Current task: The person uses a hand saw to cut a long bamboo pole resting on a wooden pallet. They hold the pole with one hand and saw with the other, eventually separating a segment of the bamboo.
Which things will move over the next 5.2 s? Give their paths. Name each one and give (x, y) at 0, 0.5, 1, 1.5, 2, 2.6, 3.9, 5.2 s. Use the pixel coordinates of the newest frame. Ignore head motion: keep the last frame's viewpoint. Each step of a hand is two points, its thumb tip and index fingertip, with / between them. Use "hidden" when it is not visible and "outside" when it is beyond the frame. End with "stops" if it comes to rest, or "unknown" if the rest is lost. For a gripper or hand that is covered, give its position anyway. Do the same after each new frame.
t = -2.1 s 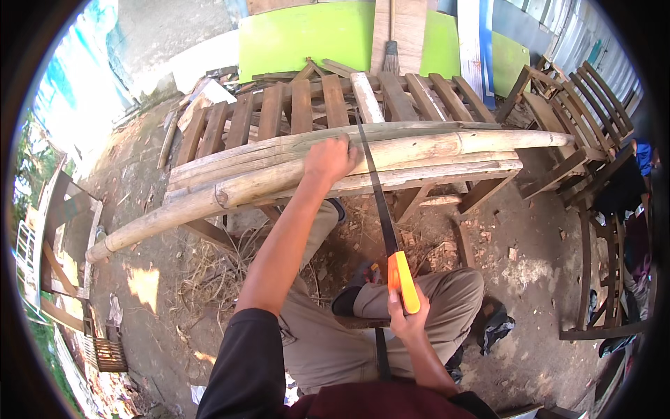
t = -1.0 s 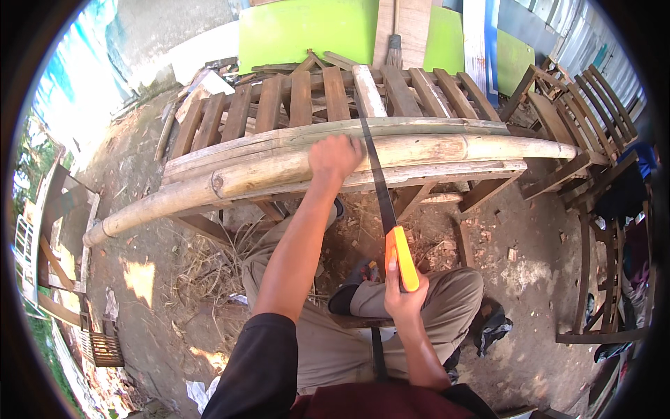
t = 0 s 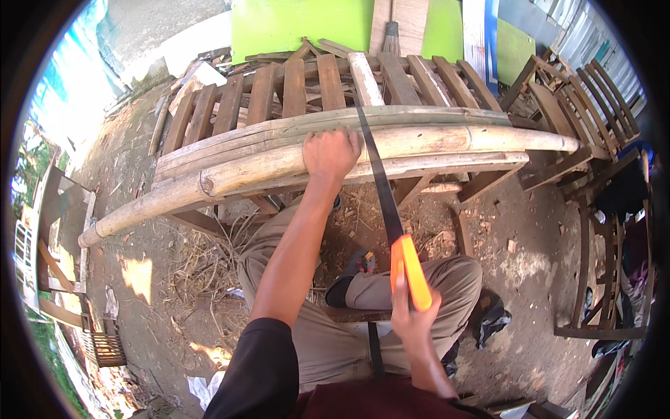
hand saw with orange handle: (390, 216) (379, 155) (379, 150) (384, 189) (389, 233) (379, 153) (419, 237) (422, 235)
long bamboo pole: (327, 152) (330, 155) (330, 154) (327, 155) (329, 153) (332, 153) (324, 152) (335, 123)
left hand: (351, 130)/(339, 144) (351, 132)/(343, 142) (349, 137)/(340, 146) (348, 133)/(339, 146) (348, 125)/(339, 142) (352, 130)/(339, 146) (341, 161)/(328, 140) (341, 137)/(324, 113)
right hand: (396, 275)/(393, 276) (385, 204)/(385, 218) (386, 198)/(382, 211) (389, 247)/(388, 252) (392, 296)/(393, 287) (384, 199)/(383, 213) (413, 297)/(413, 301) (419, 303)/(418, 306)

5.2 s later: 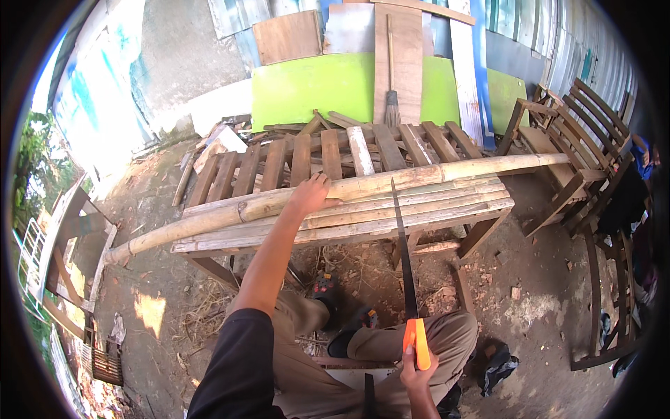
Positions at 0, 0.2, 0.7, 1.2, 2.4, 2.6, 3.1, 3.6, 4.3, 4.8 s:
hand saw with orange handle: (408, 285) (401, 276) (396, 253) (390, 254) (381, 255) (378, 259) (410, 249) (415, 253) (403, 260) (402, 263)
long bamboo pole: (335, 191) (333, 186) (332, 188) (329, 219) (333, 224) (334, 224) (341, 211) (347, 217) (349, 232) (333, 306)
left hand: (339, 203)/(326, 182) (338, 196)/(328, 176) (346, 195)/(332, 178) (352, 228)/(339, 207) (355, 241)/(335, 211) (351, 242)/(332, 210) (347, 230)/(327, 203) (360, 242)/(338, 209) (350, 254)/(334, 222) (347, 245)/(346, 232)
right hand: (407, 347)/(407, 350) (400, 337)/(401, 342) (400, 312)/(404, 316) (387, 317)/(390, 315) (376, 308)/(379, 313) (377, 308)/(380, 311) (406, 300)/(409, 301) (408, 309)/(410, 312) (391, 307)/(392, 311) (394, 310)/(394, 313)

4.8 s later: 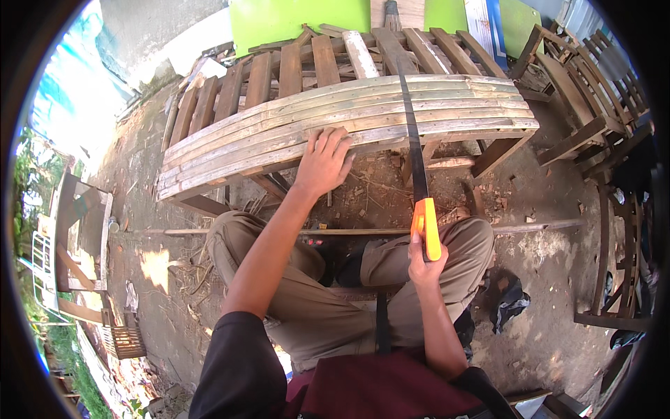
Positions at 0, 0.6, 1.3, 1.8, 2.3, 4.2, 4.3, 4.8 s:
hand saw with orange handle: (419, 178) (418, 182) (453, 187) (474, 177) (463, 180) (397, 163) (400, 167) (403, 174)
long bamboo pole: (340, 231) (349, 234) (372, 213) (368, 152) (363, 97) (335, 116) (338, 111) (336, 105)
left hand: (352, 157)/(350, 143) (349, 251)/(352, 226) (377, 223)/(372, 211) (402, 150)/(373, 171) (344, 92)/(331, 106) (356, 97)/(344, 105) (361, 94)/(347, 104) (364, 101)/(346, 102)
right hand: (412, 235)/(411, 238) (404, 239)/(407, 243) (429, 257)/(429, 255) (434, 270)/(432, 273) (425, 265)/(430, 265) (393, 222)/(397, 225) (394, 223)/(397, 228) (402, 233)/(405, 233)

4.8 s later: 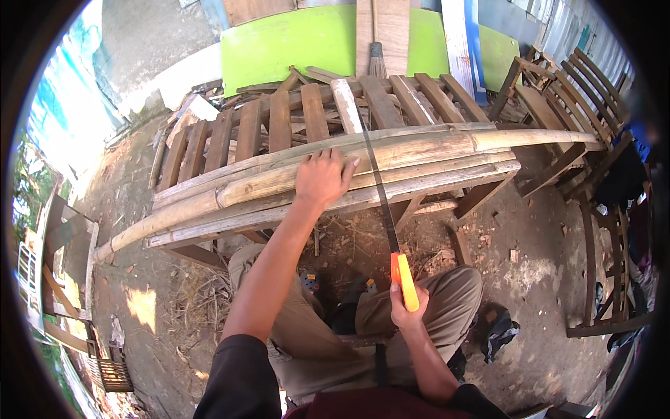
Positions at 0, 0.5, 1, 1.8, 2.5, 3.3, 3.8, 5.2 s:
hand saw with orange handle: (390, 230) (390, 226) (388, 232) (393, 216) (380, 184) (375, 154) (375, 156) (394, 171)
long bamboo pole: (327, 168) (343, 160) (340, 172) (334, 170) (327, 153) (322, 147) (322, 150) (354, 161)
left hand: (352, 159)/(334, 159) (348, 152)/(326, 157) (346, 157)/(329, 158) (348, 154)/(336, 156) (339, 141)/(330, 139) (341, 132)/(333, 130) (336, 131)/(332, 133) (362, 174)/(342, 159)
right hand: (391, 286)/(393, 286) (394, 274)/(395, 274) (385, 286)/(389, 281) (403, 288)/(402, 279) (395, 249)/(394, 246) (402, 209)/(393, 212) (397, 206)/(394, 217) (402, 223)/(406, 224)

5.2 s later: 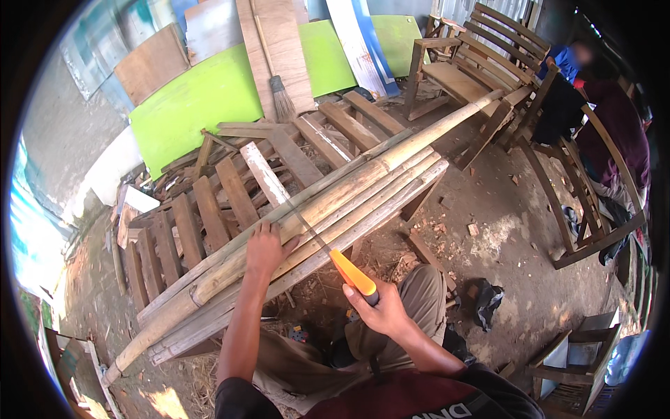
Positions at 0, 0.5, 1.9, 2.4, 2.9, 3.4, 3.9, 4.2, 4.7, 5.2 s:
hand saw with orange handle: (322, 243) (329, 255) (323, 246) (314, 239) (302, 222) (315, 232) (326, 248) (303, 216) (351, 244) (338, 261)
long bamboo pole: (288, 227) (277, 246) (268, 233) (265, 230) (261, 229) (266, 232) (268, 238) (268, 235) (260, 225) (257, 227)
left hand: (299, 237)/(276, 230) (304, 245)/(279, 235) (299, 234)/(275, 228) (281, 230)/(273, 224) (273, 231)/(268, 223) (279, 236)/(272, 227) (282, 241)/(274, 230) (281, 236)/(274, 228) (276, 228)/(271, 221) (272, 222)/(270, 214)
right hand: (346, 289)/(351, 282) (354, 302)/(359, 304) (343, 288)/(347, 286) (339, 283)/(344, 285) (326, 258)/(337, 271) (339, 275)/(344, 280) (354, 294)/(357, 295) (322, 249)/(327, 252) (373, 300)/(375, 303) (364, 311)/(367, 312)

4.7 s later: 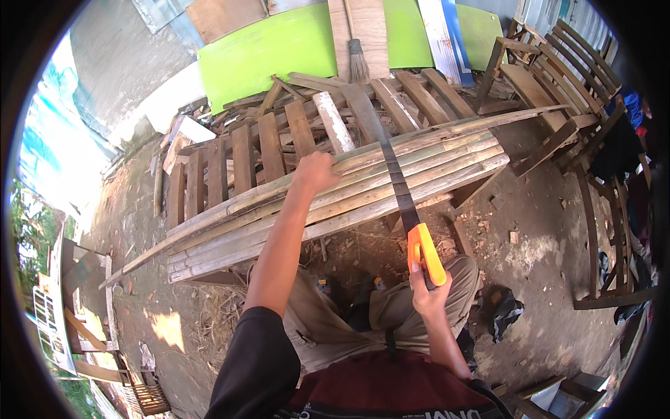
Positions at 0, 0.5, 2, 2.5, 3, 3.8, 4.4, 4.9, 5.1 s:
hand saw with orange handle: (406, 204) (390, 217) (389, 211) (385, 201) (387, 208) (375, 197) (391, 211) (401, 220) (391, 226)
left hand: (335, 175)/(331, 167) (333, 168)/(331, 160) (344, 174)/(336, 166) (343, 175)/(335, 170) (342, 172)/(335, 166) (340, 174)/(331, 169) (344, 172)/(335, 166) (346, 165)/(336, 164) (341, 169)/(333, 167)
right hand: (412, 264)/(413, 269) (401, 273)/(403, 275) (398, 261)/(402, 270) (398, 254)/(402, 266) (404, 266)/(406, 276) (390, 242)/(391, 247) (406, 268)/(406, 276) (414, 277)/(414, 289) (400, 277)/(404, 289)

